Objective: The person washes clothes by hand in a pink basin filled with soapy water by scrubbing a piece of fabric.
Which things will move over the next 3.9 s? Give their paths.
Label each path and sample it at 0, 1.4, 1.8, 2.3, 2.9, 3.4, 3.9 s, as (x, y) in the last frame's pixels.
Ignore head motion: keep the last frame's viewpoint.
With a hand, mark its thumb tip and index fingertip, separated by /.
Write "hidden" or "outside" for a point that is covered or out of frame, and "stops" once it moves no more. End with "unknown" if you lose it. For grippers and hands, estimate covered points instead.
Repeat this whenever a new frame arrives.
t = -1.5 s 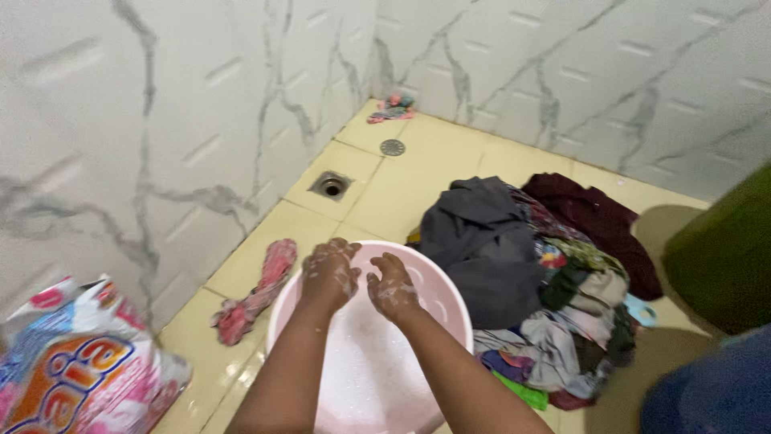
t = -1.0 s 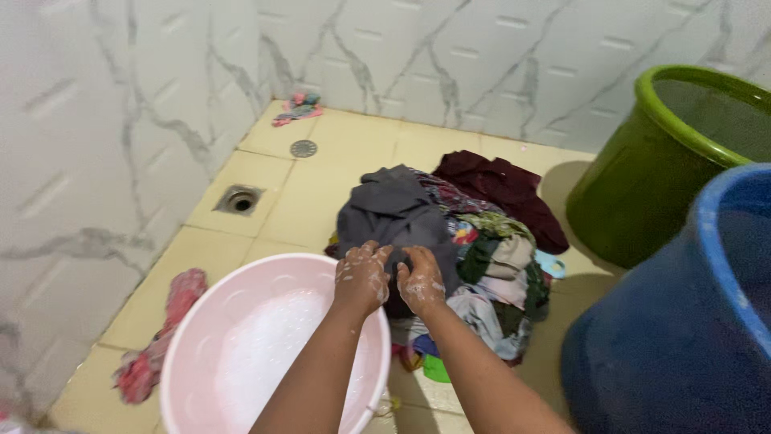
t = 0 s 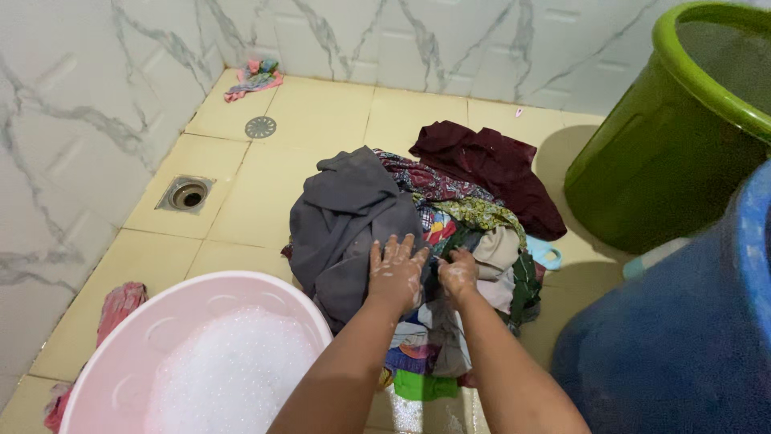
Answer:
dark green garment: (455, 245) (186, 376) (183, 376) (172, 419) (215, 357) (226, 382) (219, 393)
left hand: (413, 280)/(425, 248) (169, 327)/(161, 311) (154, 338)/(150, 327) (105, 355)/(105, 344) (256, 379)/(248, 357) (179, 358)/(154, 330) (156, 395)/(160, 371)
right hand: (445, 265)/(446, 257) (260, 329)/(264, 300) (189, 407)/(220, 370) (248, 346)/(234, 339) (267, 299)/(266, 304) (287, 357)/(313, 333) (286, 363)/(289, 347)

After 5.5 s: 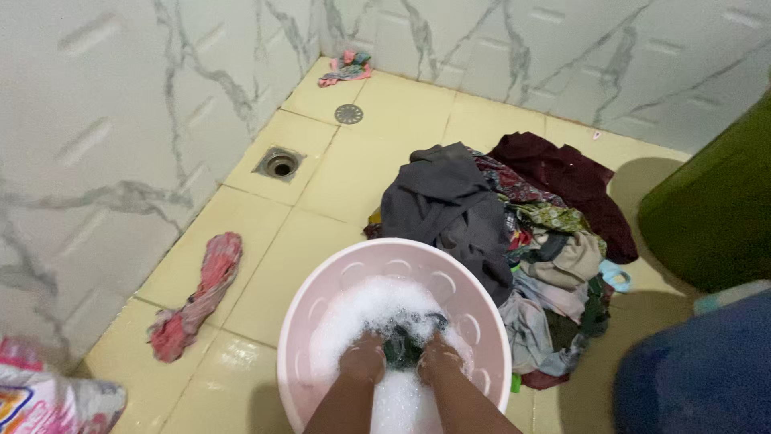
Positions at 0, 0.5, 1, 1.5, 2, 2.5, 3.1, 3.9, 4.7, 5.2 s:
dark green garment: (401, 345) (420, 320) (418, 311) (471, 295) (408, 334) (417, 318) (450, 335) (463, 342) (403, 366) (383, 371)
pink plastic basin: (395, 351) (415, 346) stops
left hand: (376, 345)/(377, 330) (398, 322)/(394, 320) (371, 298)/(378, 290) (417, 188)/(432, 188) (388, 369)/(385, 352) (423, 343)/(411, 322) (401, 296)/(393, 272) (397, 304)/(407, 283) (414, 282)/(396, 297) (483, 305)/(460, 323)
right hand: (419, 367)/(424, 341) (434, 344)/(441, 334) (472, 331)/(477, 328) (578, 191)/(588, 189) (417, 341)/(428, 348) (413, 263)/(413, 269) (519, 288)/(508, 263) (551, 291)/(520, 282) (407, 311)/(387, 315) (444, 293)/(413, 295)

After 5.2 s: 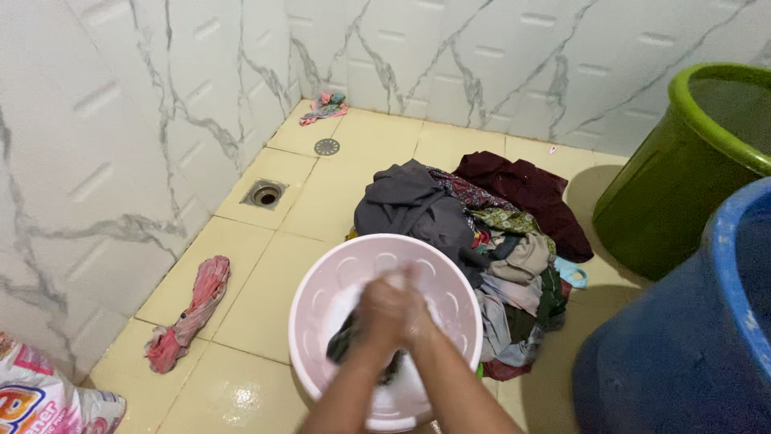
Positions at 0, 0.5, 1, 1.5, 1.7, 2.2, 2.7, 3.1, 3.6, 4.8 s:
dark green garment: (351, 341) (383, 298) (403, 343) (390, 322) (387, 301) (389, 310) (395, 314) (396, 318) (382, 359) (389, 313)
left hand: (423, 275)/(409, 294) (364, 257)/(361, 240) (409, 300)/(404, 292) (378, 261)/(370, 267) (355, 268)/(385, 278) (366, 266)/(365, 254) (371, 291)/(408, 325) (395, 278)/(387, 270) (388, 278)/(375, 308) (391, 288)/(385, 284)
right hand: (402, 276)/(378, 282) (405, 238)/(386, 248) (398, 285)/(383, 295) (395, 271)/(377, 277) (409, 253)/(389, 256) (412, 261)/(390, 274) (409, 269)/(397, 272) (419, 259)/(398, 268) (406, 279)/(382, 297) (406, 265)/(383, 276)

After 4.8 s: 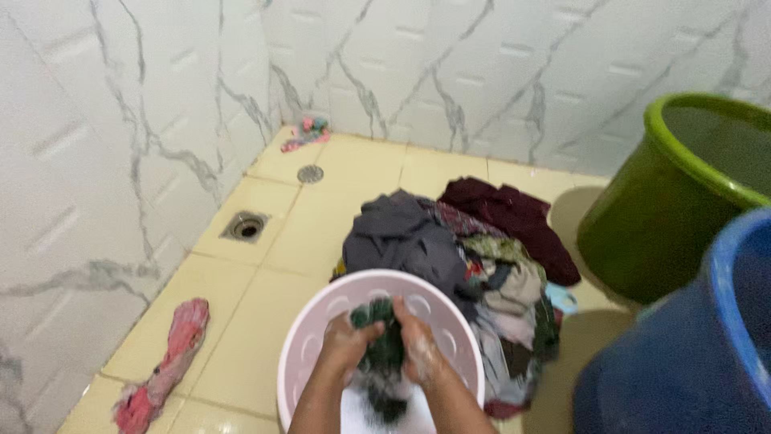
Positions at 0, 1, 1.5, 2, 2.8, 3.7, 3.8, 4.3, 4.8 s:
dark green garment: (382, 353) (413, 364) (403, 366) (363, 385) (385, 357) (398, 392) (381, 385) (386, 379) (380, 388)
left hand: (384, 326)/(376, 320) (402, 311)/(375, 315) (407, 326)/(396, 321) (437, 328)/(416, 349) (370, 314)/(369, 304) (406, 321)/(395, 331) (415, 338)/(405, 336) (430, 341)/(410, 346) (432, 348)/(424, 349)
right hand: (397, 300)/(374, 312) (414, 310)/(399, 316) (429, 324)/(404, 335) (426, 308)/(400, 318) (408, 321)/(376, 342) (412, 319)/(382, 336) (444, 309)/(412, 319) (448, 311)/(419, 316) (431, 310)/(409, 317)

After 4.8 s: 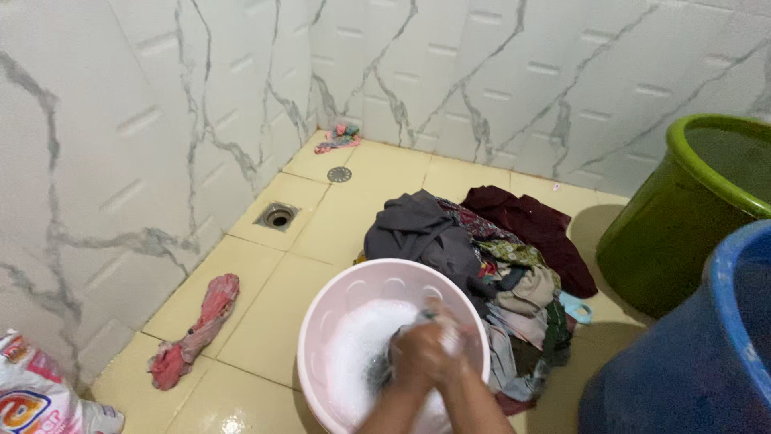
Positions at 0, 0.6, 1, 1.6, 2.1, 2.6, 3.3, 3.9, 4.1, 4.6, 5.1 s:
dark green garment: (385, 364) (409, 356) (401, 348) (397, 376) (356, 365) (372, 359) (400, 330) (358, 350) (395, 350) (417, 369) (412, 323)
left hand: (437, 331)/(430, 332) (404, 300)/(390, 306) (394, 304)/(399, 315) (406, 291)/(390, 307) (427, 310)/(399, 309) (451, 328)/(439, 324) (395, 293)/(365, 278) (426, 306)/(397, 307) (455, 329)/(437, 313) (431, 299)/(398, 285) (393, 280)/(384, 279)
right hand: (439, 298)/(418, 304) (416, 304)/(410, 314) (417, 292)/(401, 299) (402, 310)/(388, 318) (419, 300)/(405, 305) (429, 301)/(404, 311) (425, 281)/(406, 286) (424, 290)/(411, 294) (440, 294)/(420, 300) (436, 287)/(417, 298) (446, 267)/(412, 275)

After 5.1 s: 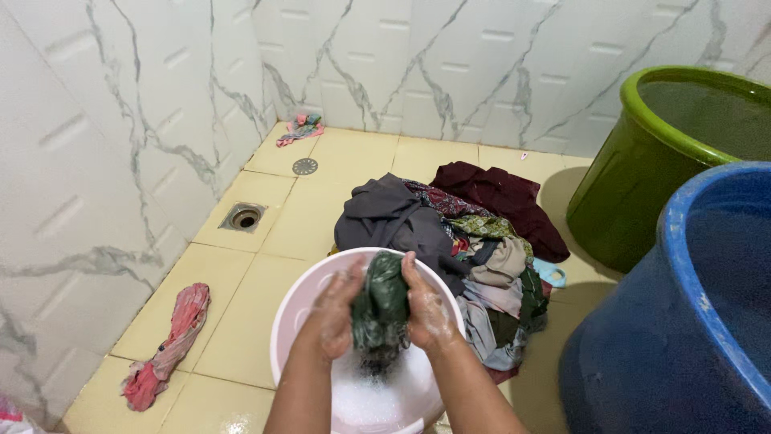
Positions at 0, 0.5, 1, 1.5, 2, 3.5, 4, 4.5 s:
dark green garment: (381, 311) (379, 321) (392, 347) (369, 345) (382, 300) (377, 325) (372, 342) (389, 360)
left hand: (357, 271)/(351, 270) (370, 281)/(357, 273) (400, 284)/(382, 285) (427, 313)/(411, 306) (357, 269)/(359, 259) (427, 325)/(413, 310) (423, 324)/(403, 308) (389, 311)/(369, 301)
right hand: (409, 251)/(377, 263) (387, 281)/(374, 286) (386, 288)/(375, 294) (404, 278)/(389, 283) (438, 259)/(418, 255) (415, 291)/(392, 296) (395, 304)/(379, 311) (394, 294)/(383, 299)

